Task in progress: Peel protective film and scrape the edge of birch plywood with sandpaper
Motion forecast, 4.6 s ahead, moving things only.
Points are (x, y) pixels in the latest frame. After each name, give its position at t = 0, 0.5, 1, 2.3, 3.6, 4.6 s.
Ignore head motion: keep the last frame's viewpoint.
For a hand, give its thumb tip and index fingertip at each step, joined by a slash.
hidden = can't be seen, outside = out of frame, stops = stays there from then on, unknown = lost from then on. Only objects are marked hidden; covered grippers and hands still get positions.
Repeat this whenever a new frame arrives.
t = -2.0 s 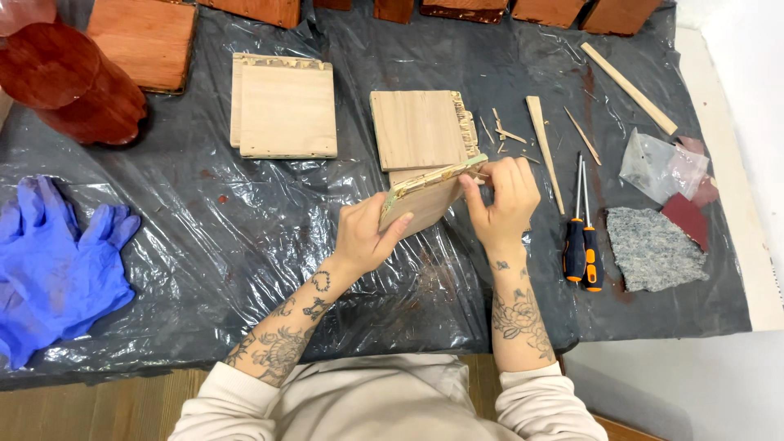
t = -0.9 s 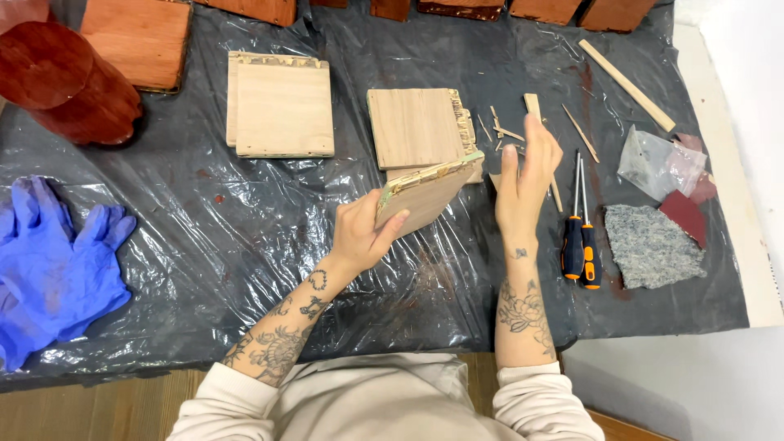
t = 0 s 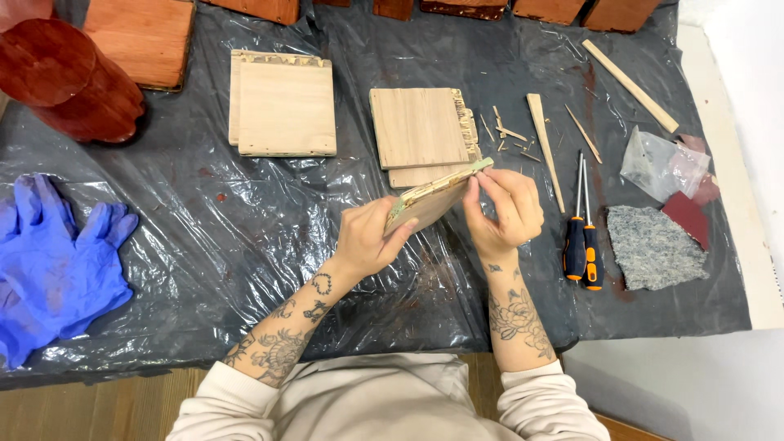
right hand: (471, 171)/(476, 175) (492, 167)/(492, 173) (490, 160)/(490, 152) (466, 168)/(474, 166) (479, 176)/(479, 176) (476, 167)/(480, 150)

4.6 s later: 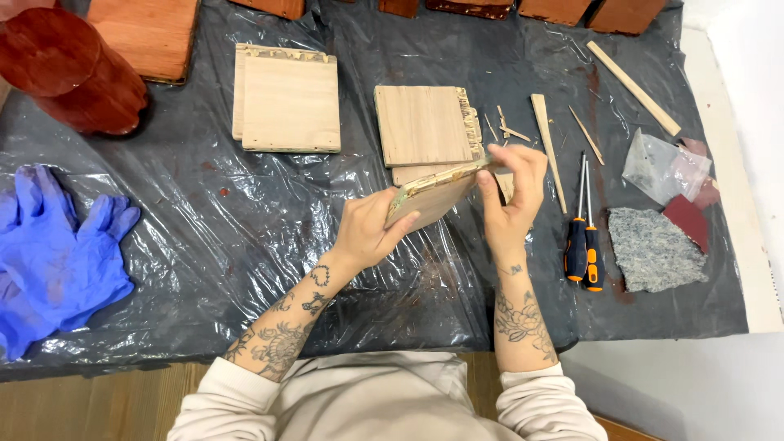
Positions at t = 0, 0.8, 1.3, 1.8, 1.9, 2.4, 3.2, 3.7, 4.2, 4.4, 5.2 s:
square birch plywood panel with green-tinted edge: (434, 195) (437, 202) (442, 200) (449, 201) (449, 202) (446, 201) (429, 196) (440, 197) stops
left hand: (414, 215)/(401, 204) (415, 220)/(404, 210) (424, 223)/(413, 210) (429, 227)/(418, 216) (428, 228)/(419, 218) (423, 222)/(412, 212) (415, 206)/(401, 203) (425, 221)/(412, 211) (430, 227)/(418, 219) stops
right hand: (484, 167)/(489, 150) (485, 175)/(480, 171) (446, 203)/(460, 192) (440, 209)/(454, 205) (440, 208)/(453, 206) (438, 221)/(451, 220) (453, 167)/(459, 158) (454, 183)/(454, 179) (464, 190)/(462, 186) (462, 186)/(460, 183) (460, 187)/(463, 179)

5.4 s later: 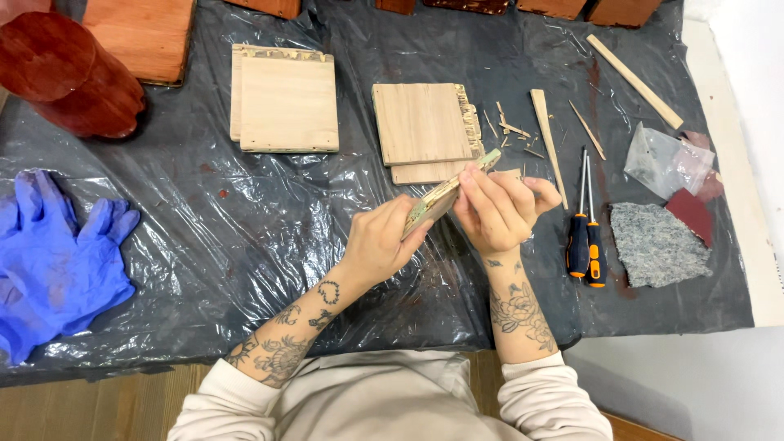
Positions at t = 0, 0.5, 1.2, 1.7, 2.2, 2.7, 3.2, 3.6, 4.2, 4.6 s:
left hand: (432, 226)/(418, 213) (429, 219)/(415, 209) (433, 223)/(420, 211) (415, 205)/(397, 194) (424, 216)/(409, 200) (430, 221)/(418, 210) stops
right hand: (460, 184)/(462, 176) (457, 182)/(459, 173) (545, 153)/(539, 150) (491, 147)/(487, 146) (426, 201)/(432, 192) (440, 202)/(448, 196) (438, 198)/(445, 197) (440, 198)/(451, 197) stops

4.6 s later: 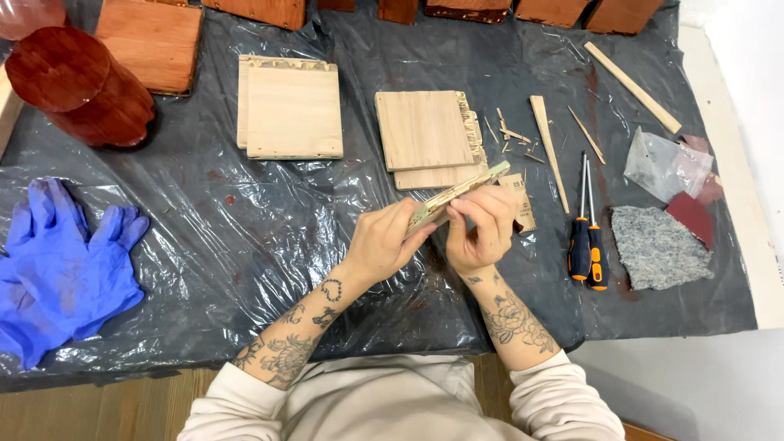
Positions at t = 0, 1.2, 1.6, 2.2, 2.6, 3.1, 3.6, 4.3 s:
square birch plywood panel with green-tinted edge: (452, 198) (442, 195) (440, 196) (433, 200) (438, 198) (433, 200) (432, 201) (431, 211)
left hand: (432, 227)/(421, 215) (421, 219)/(406, 205) (417, 216)/(404, 206) (413, 214)/(402, 207) (416, 218)/(403, 210) (409, 216)/(397, 208) (406, 214)/(399, 207) (401, 223)/(400, 214)
right hand: (445, 207)/(453, 200) (484, 170)/(494, 165) (482, 169)/(495, 160) (475, 168)/(493, 155) (482, 176)/(498, 174) (472, 181)/(491, 175) (506, 164)/(502, 159) (465, 200)/(457, 191)

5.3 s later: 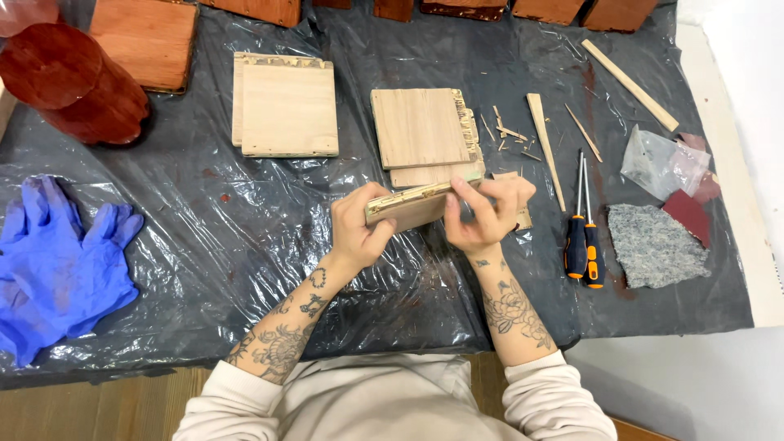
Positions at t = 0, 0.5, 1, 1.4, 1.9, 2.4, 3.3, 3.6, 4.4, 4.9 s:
right hand: (448, 193)/(452, 181) (443, 184)/(448, 175) (443, 184)/(448, 178) (441, 194)/(454, 187) (449, 198)/(458, 195) (451, 201)/(458, 200) (442, 187)/(439, 174) (439, 190)/(431, 180) (437, 195)/(445, 190) (437, 189)/(440, 183)

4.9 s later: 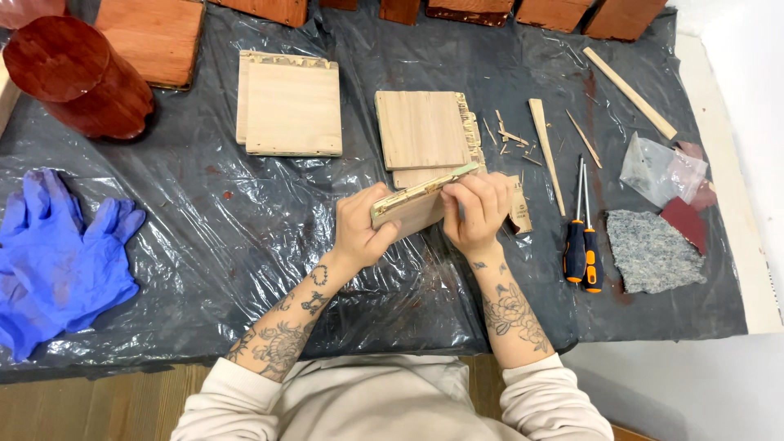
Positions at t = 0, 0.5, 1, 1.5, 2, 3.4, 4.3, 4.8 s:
left hand: (399, 216)/(393, 214) (401, 217)/(396, 215) (407, 223)/(402, 222) (401, 217)/(398, 215) (396, 213)/(393, 212) (390, 210)/(388, 200) (415, 209)/(428, 182) (428, 184)/(426, 181)
right hand: (442, 191)/(445, 185) (441, 198)/(450, 193) (457, 199)/(454, 200) (458, 195)/(454, 198) (508, 170)/(510, 180) (440, 183)/(452, 177) (441, 182)/(451, 176) (441, 181)/(458, 172)

